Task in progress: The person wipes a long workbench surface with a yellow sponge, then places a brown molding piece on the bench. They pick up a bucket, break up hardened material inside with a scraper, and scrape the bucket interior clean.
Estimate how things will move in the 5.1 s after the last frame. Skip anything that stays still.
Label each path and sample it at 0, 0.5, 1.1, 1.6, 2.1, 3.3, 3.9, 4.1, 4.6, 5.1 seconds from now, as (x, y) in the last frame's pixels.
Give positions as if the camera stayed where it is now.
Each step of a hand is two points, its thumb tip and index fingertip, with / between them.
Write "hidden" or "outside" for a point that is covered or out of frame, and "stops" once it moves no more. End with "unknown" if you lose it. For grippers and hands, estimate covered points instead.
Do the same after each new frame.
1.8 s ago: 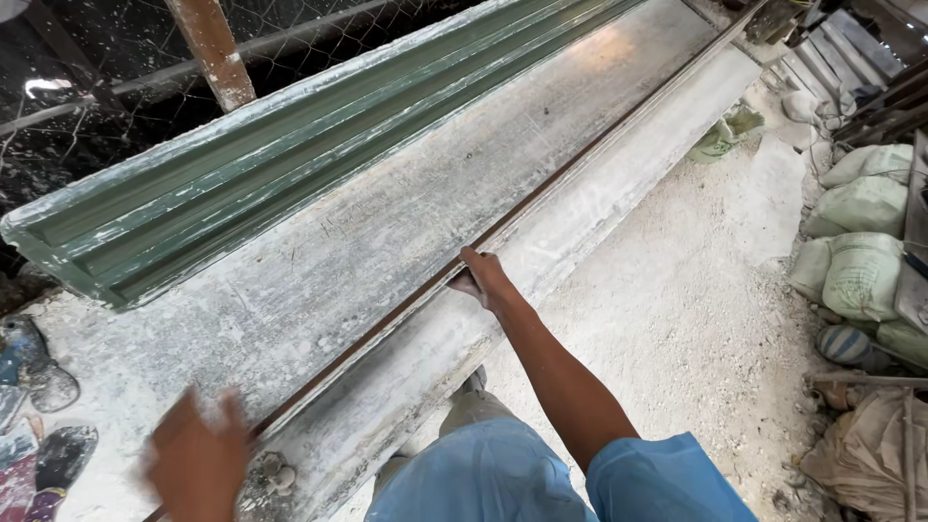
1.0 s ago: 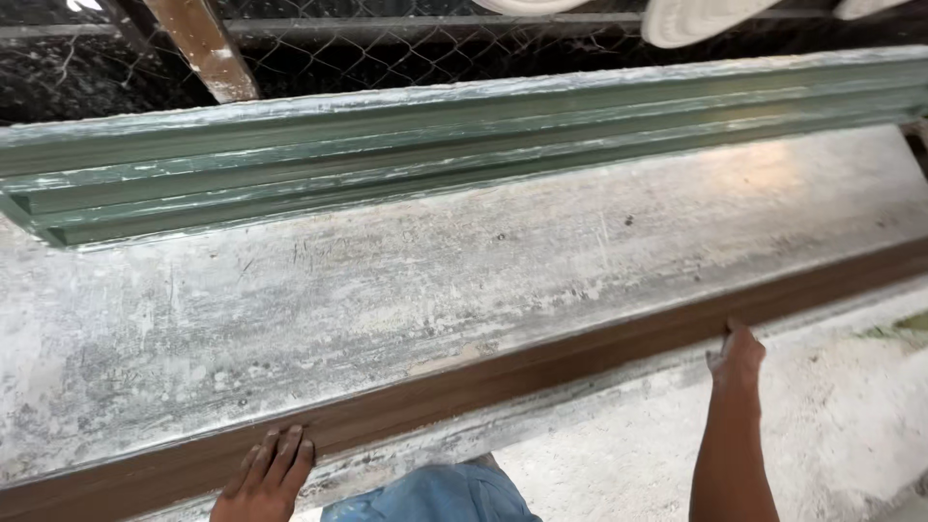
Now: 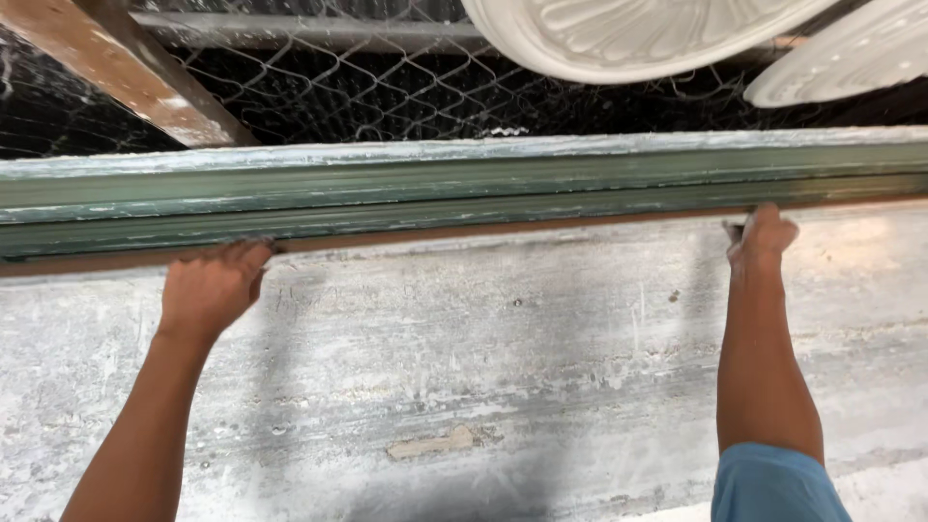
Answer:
long brown molding with plaster-coated back: (508, 239) (501, 196) (476, 168) stops
left hand: (257, 263)/(259, 258) (283, 191)/(258, 172) (369, 436)/(357, 392) outside outside outside outside outside outside (185, 518)/(204, 507)
right hand: (763, 198)/(772, 203) (680, 205)/(697, 190) (394, 374)/(352, 381) (265, 411)/(279, 393) (148, 506)/(180, 473) outside outside outside outside outside

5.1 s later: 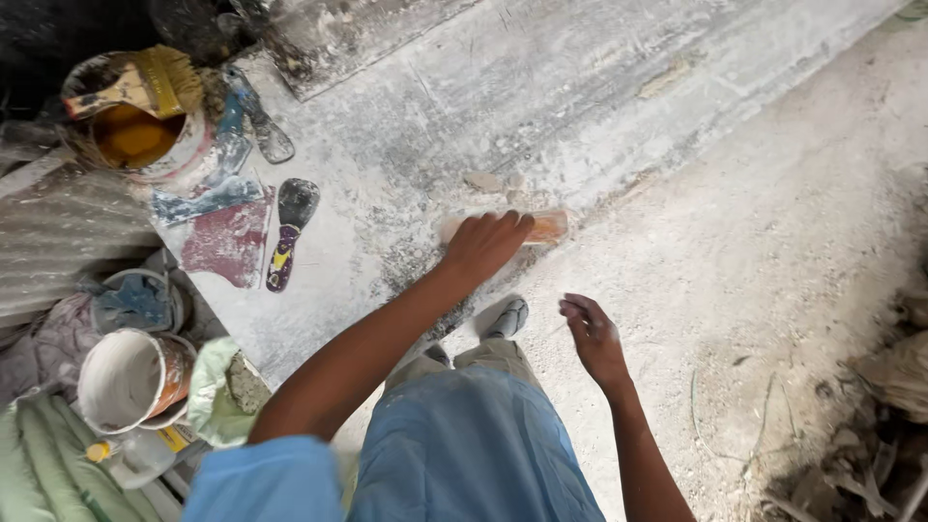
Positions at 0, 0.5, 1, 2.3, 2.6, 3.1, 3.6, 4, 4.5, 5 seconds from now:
flat yellow-orange sponge: (508, 229) (380, 253) (406, 202) (521, 136) (471, 273) (579, 206) (607, 221) (633, 190) (635, 184) (674, 90)
left hand: (506, 241)/(517, 224) (372, 245)/(333, 236) (397, 190)/(355, 180) (516, 121)/(497, 99) (463, 305)/(479, 281) (577, 226)/(582, 217) (587, 245)/(601, 228) (621, 209)/(629, 193) (632, 202)/(649, 182) (681, 95)/(687, 85)
right hand: (571, 313)/(569, 299) (505, 270)/(509, 246) (538, 233)/(539, 211) (590, 152)/(582, 127) (671, 193)/(679, 176) (711, 158)/(708, 142) (716, 163)/(711, 148) (704, 176)/(696, 162) (661, 211)/(650, 211) (710, 155)/(697, 150)

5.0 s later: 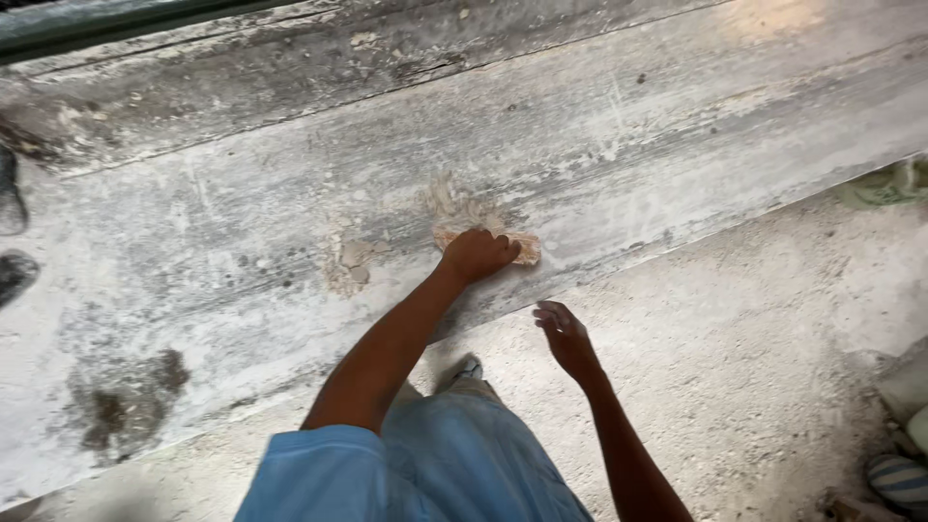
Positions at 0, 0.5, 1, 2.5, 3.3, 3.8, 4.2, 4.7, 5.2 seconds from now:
flat yellow-orange sponge: (490, 245) (520, 214) (236, 385) (417, 158) (487, 127) (404, 108) (436, 130) (540, 103) (434, 236)
left hand: (509, 249)/(515, 240) (538, 218)/(544, 208) (213, 383)/(188, 372) (438, 140)/(429, 136) (495, 117)/(491, 111) (429, 103)/(434, 97) (467, 111)/(460, 110) (544, 98)/(535, 97) (430, 231)/(412, 215)
right hand: (543, 314)/(538, 303) (548, 299)/(542, 289) (486, 270)/(500, 240) (511, 220)/(520, 194) (604, 178)/(606, 155) (596, 181)/(598, 161) (598, 179)/(603, 157) (606, 166)/(610, 147) (602, 165)/(607, 139)

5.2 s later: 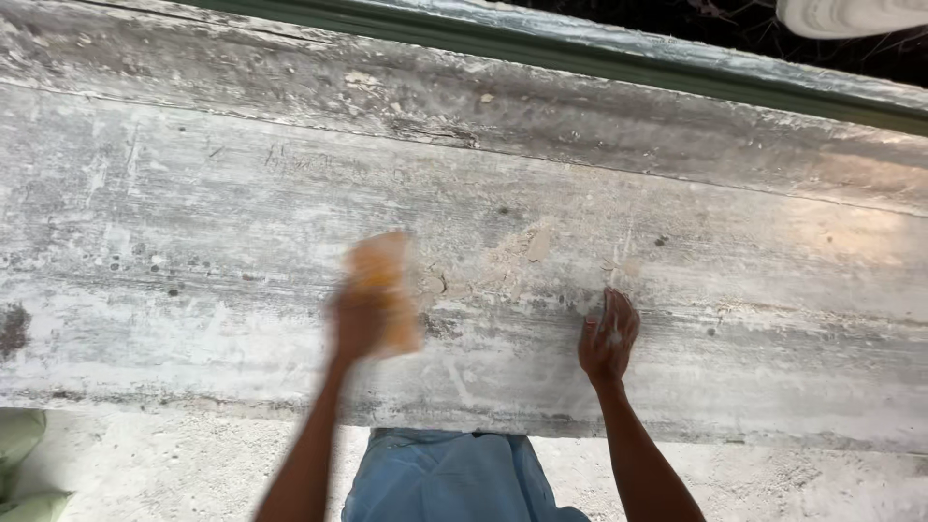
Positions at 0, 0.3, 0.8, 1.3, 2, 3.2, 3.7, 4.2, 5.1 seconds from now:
flat yellow-orange sponge: (383, 294) (579, 270) (442, 338) (386, 364) (490, 340) (667, 221) (735, 227) (550, 247) (714, 305)
left hand: (378, 289)/(373, 262) (571, 255)/(569, 224) (430, 339)/(426, 311) (404, 378)/(380, 362) (485, 333)/(474, 322) (654, 221)/(643, 220) (736, 240)/(714, 219) (581, 232)/(552, 230) (709, 304)/(693, 295)
right hand: (588, 308)/(609, 281) (623, 314)/(645, 286) (617, 359)/(636, 330) (768, 431)/(779, 410) (749, 409)/(754, 382) (733, 352)/(744, 329) (734, 351)/(744, 331) (833, 364)/(846, 343) (818, 357)/(836, 331)

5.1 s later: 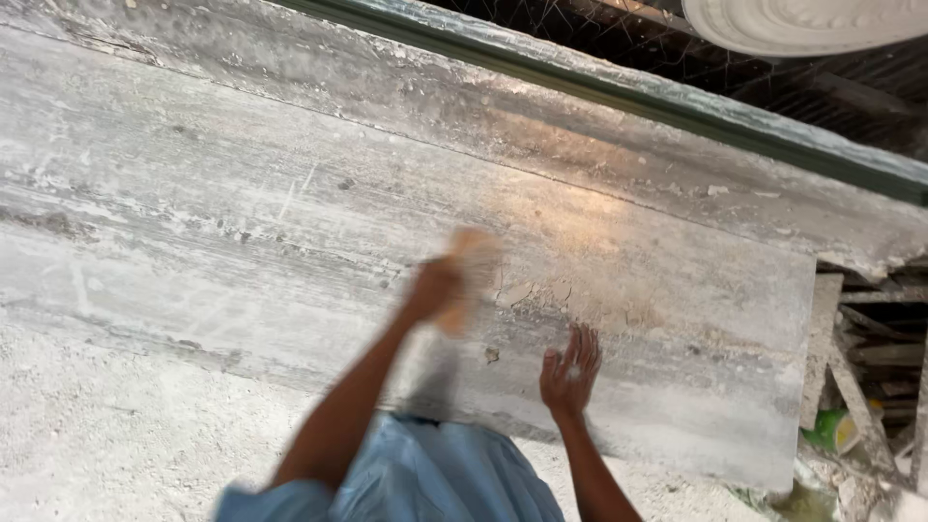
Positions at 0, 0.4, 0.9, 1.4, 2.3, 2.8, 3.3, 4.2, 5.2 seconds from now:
flat yellow-orange sponge: (464, 281) (434, 293) (530, 371) (445, 405) (578, 408) (620, 453) (590, 440) (734, 508) (412, 332)
left hand: (454, 278)/(448, 270) (412, 296)/(431, 285) (539, 389)/(536, 372) (428, 408)/(454, 415) (581, 409)/(584, 386) (616, 438)/(621, 417) (587, 451)/(602, 452) (730, 496)/(741, 473) (425, 320)/(419, 322)
right hand: (551, 345)/(575, 320) (601, 391)/(621, 377) (567, 436)/(589, 429) outside/(600, 519) (672, 488)/(622, 467) (633, 475)/(590, 445) (688, 510)/(656, 477) (717, 520)/(681, 484) (699, 430)/(720, 413)

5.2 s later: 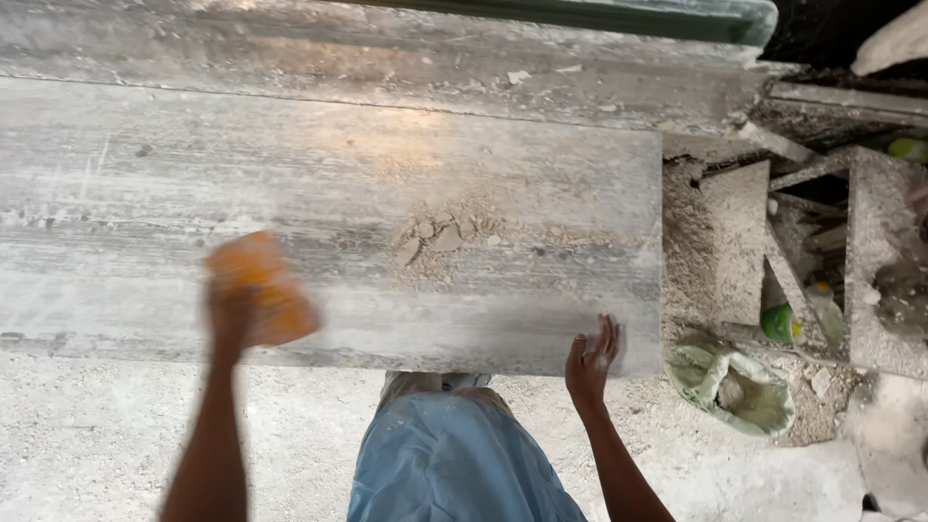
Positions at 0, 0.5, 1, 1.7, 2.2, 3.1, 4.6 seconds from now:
flat yellow-orange sponge: (262, 289) (443, 250) (524, 255) (519, 180) (376, 174) (545, 267) (669, 252)
left hand: (272, 274)/(274, 279) (429, 232)/(425, 234) (519, 233)/(512, 224) (520, 186)/(513, 174) (414, 181)/(389, 173) (541, 262)/(533, 261) (664, 251)/(663, 223)
right hand: (578, 332)/(601, 313) (567, 294)/(591, 275) (570, 303)/(590, 287) (576, 304)/(596, 289) (639, 313)/(658, 304) (633, 307)/(651, 294) (647, 334)/(651, 322)

